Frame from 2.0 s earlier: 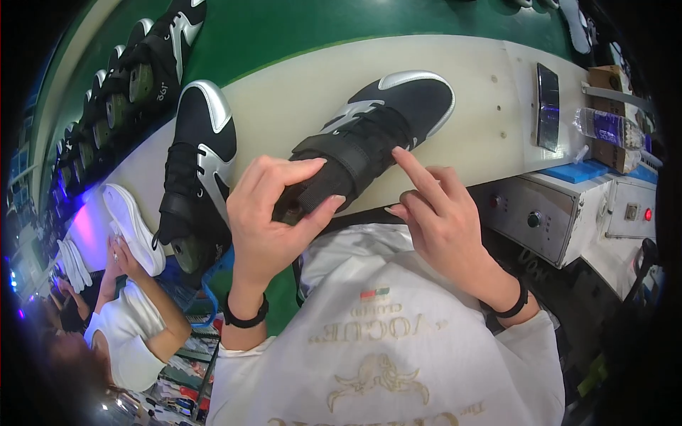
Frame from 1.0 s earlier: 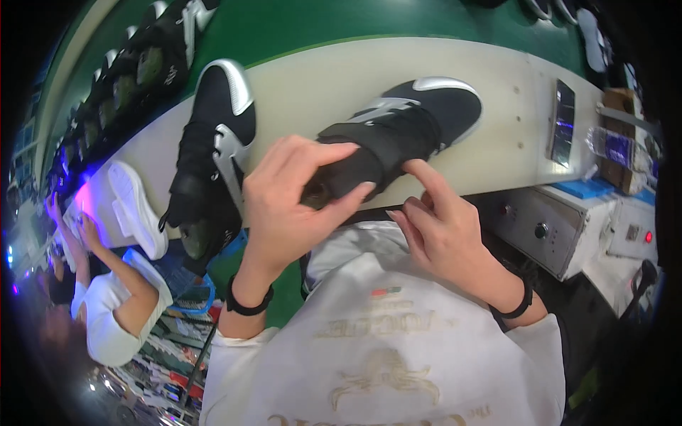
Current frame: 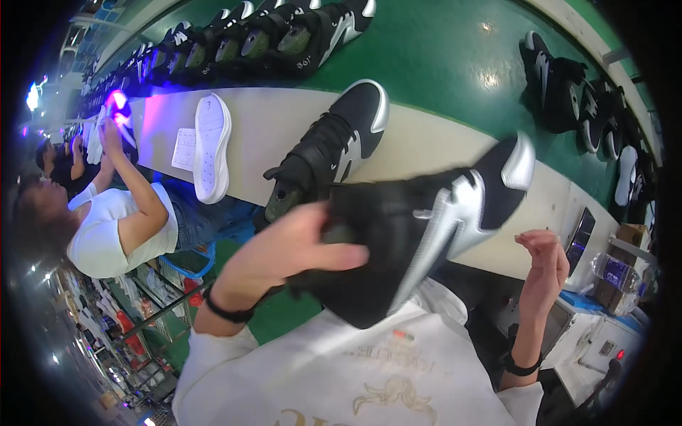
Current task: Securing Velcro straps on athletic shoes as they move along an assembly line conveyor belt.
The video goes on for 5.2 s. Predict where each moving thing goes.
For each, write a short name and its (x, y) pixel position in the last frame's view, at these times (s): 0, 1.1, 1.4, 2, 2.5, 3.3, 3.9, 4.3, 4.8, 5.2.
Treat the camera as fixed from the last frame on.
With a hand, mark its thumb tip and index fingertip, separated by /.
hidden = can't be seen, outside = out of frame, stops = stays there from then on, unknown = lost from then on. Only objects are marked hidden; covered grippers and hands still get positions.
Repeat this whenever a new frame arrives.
black and silver sneaker: (410, 229) (416, 64) (404, 33) (360, 34) stops
black and silver sneaker: (328, 147) (454, 94) (422, 52) stops
black and silver sneaker: (554, 87) (554, 87) (554, 87) (530, 113) (435, 222) (443, 226) (435, 231) (449, 230) (466, 191) (438, 211)
left hand: (370, 258)/(381, 212) (411, 111)/(376, 70) (389, 78)/(369, 50) (424, 218)/(420, 173) (441, 201)/(444, 186) (442, 222)/(453, 186) (433, 275)/(443, 266) (436, 269)/(449, 254) (429, 225)/(434, 186) (404, 275)/(405, 243)
right hand: (554, 240)/(527, 245) (437, 127)/(467, 92) (495, 65)/(517, 56) (537, 137)/(532, 137) (451, 224)/(461, 191) (460, 227)/(456, 207) (467, 253)/(450, 196) (462, 243)/(454, 194) (451, 228)/(450, 179) (455, 236)/(450, 195)

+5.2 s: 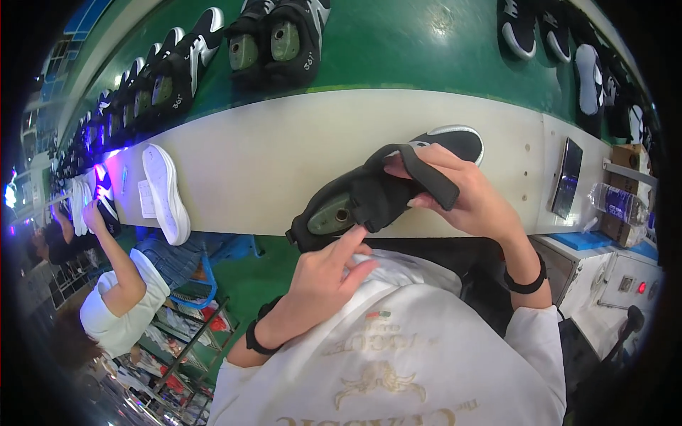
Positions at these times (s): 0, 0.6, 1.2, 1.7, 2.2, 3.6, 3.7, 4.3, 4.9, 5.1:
black and silver sneaker: (384, 192) (367, 207) (358, 209) (378, 198) (366, 182) (228, 162) stops
black and silver sneaker: (518, 27) (518, 27) (518, 27) (518, 27) (518, 27) (456, 21) (452, 25) (397, 199) (416, 178) (419, 177)
left hand: (373, 262)/(365, 231) (372, 251)/(366, 239) (347, 267)/(352, 250) (369, 243)/(357, 212) (355, 189)/(336, 167) (199, 211)/(162, 190) (199, 215)/(154, 191) (376, 267)/(378, 199) (377, 246)/(371, 175) (383, 248)/(373, 180)
right hand: (413, 211)/(394, 170) (409, 214)/(386, 197) (375, 236)/(353, 199) (377, 240)/(355, 204) (370, 165)/(359, 145) (460, 29)/(468, 27) (460, 48)/(467, 36) (438, 220)/(406, 213) (377, 255)/(380, 185) (364, 250)/(365, 187)

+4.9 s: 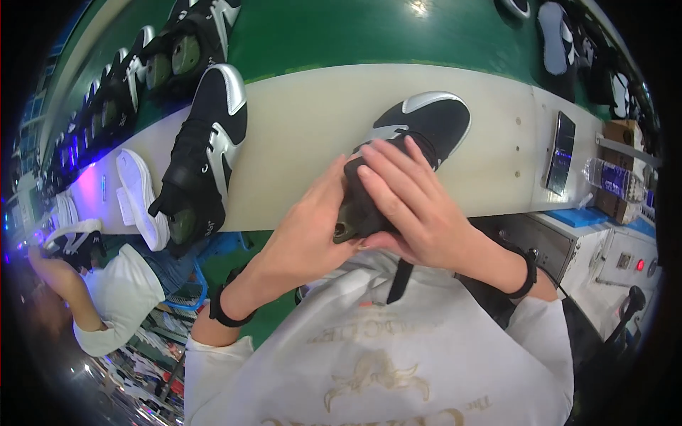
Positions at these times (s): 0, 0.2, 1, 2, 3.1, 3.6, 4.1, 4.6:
black and silver sneaker: (206, 154) (206, 154) (206, 154) (206, 154) (235, 126) (331, 1) stops
black and silver sneaker: (403, 160) (408, 158) (376, 180) (384, 170) (295, 195) (245, 45) (238, 32) (238, 32)
black and silver sneaker: (515, 6) (515, 6) (515, 6) (515, 6) (515, 6) (515, 6) outside (437, 102)
left hand: (365, 235)/(354, 159) (372, 237)/(356, 164) (346, 190)/(359, 156) (360, 217)/(370, 196) (310, 266)/(295, 253) (235, 71)/(218, 58) (292, 158)/(278, 121) (288, 156)/(265, 117)
right hand: (366, 247)/(363, 170) (351, 243)/(346, 173) (396, 237)/(381, 180) (426, 187)/(421, 173) (199, 67)/(204, 66) outside outside (470, 154)/(452, 93)

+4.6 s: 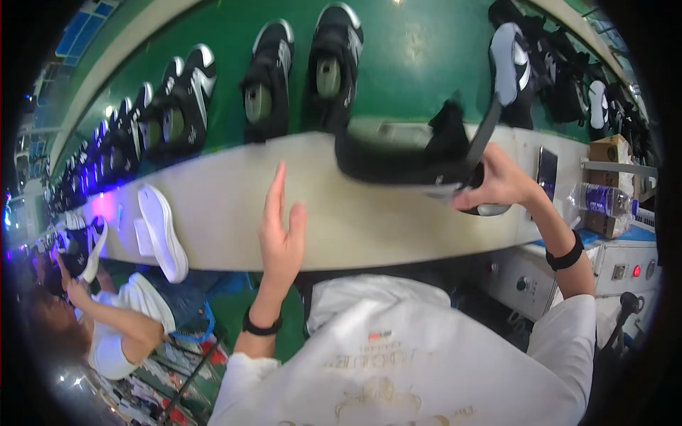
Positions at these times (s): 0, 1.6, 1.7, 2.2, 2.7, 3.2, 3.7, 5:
black and silver sneaker: (426, 160) (413, 223) (419, 219) (412, 220) (411, 225) (317, 210) (258, 208) (259, 211)
black and silver sneaker: (511, 66) (511, 66) (511, 66) (511, 66) (511, 66) (496, 65) (450, 50) (416, 203)
left hand: (302, 204)/(284, 169) (385, 278)/(387, 241) (403, 274)/(407, 233) (390, 247)/(390, 237) (382, 255)/(384, 243) (279, 261)/(268, 250) (242, 256)/(224, 243) (409, 259)/(399, 188)
right hand: (455, 202)/(441, 149) (412, 254)/(409, 220) (401, 252)/(404, 224) (475, 282)/(464, 269) (362, 209)/(384, 198) (507, 78)/(520, 93) (440, 63)/(462, 64) (406, 231)/(392, 234)

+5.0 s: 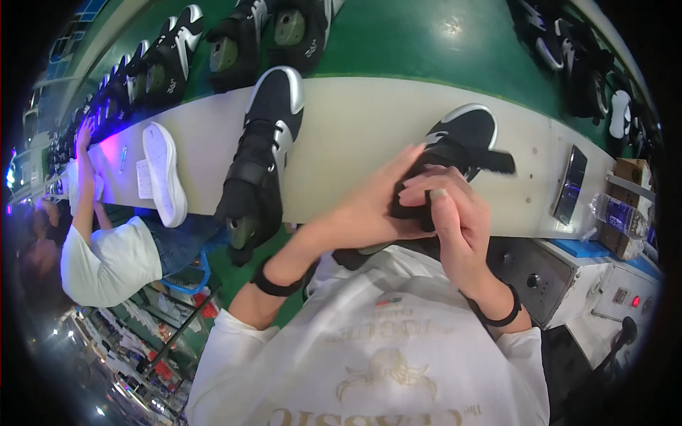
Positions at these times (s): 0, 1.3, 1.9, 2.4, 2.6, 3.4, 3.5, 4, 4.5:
black and silver sneaker: (259, 162) (259, 162) (259, 162) (259, 162) (259, 162) (259, 162) (259, 162) (318, 55) (291, 22)
black and silver sneaker: (448, 165) (414, 177) (432, 165) (428, 177) (424, 162) (460, 186) (468, 188) (375, 61) (350, 15)
black and silver sneaker: (538, 34) (538, 34) (538, 34) (538, 34) (538, 34) (538, 34) (538, 34) (538, 34) outside
left hand: (424, 231)/(422, 150) (378, 269)/(382, 271) (403, 215)/(405, 189) (393, 217)/(405, 195) (382, 174)/(375, 140) (372, 251)/(387, 239) (272, 221)/(249, 177) (335, 84)/(297, 41) (343, 172)/(344, 137)
right hand: (430, 197)/(412, 199) (419, 207)/(413, 188) (412, 213)/(400, 179) (454, 173)/(453, 137) (441, 149)/(425, 141) (458, 245)/(492, 186) (443, 252)/(498, 190) (355, 85)/(393, 25) outside/(506, 3)

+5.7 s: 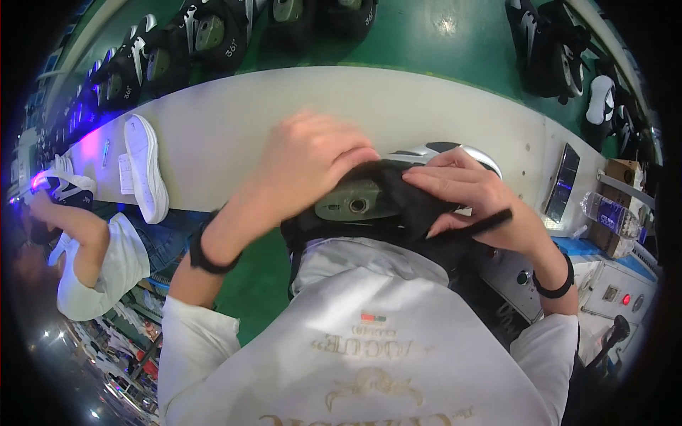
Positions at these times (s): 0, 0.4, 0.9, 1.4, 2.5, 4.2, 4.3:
black and silver sneaker: (389, 197) (390, 190) (424, 184) (404, 188) (431, 174) (440, 162) (439, 161)
left hand: (365, 164)/(362, 154) (356, 268)/(370, 263) (378, 228)/(391, 200) (377, 225)/(389, 206) (360, 224)/(370, 191) (361, 222)/(362, 176) (358, 221)/(356, 181)
right hand: (432, 230)/(411, 176) (415, 223)/(403, 173) (388, 226)/(392, 186) (415, 176)/(420, 167) (363, 260)/(379, 193) (358, 192)/(359, 191) (362, 185)/(357, 192)

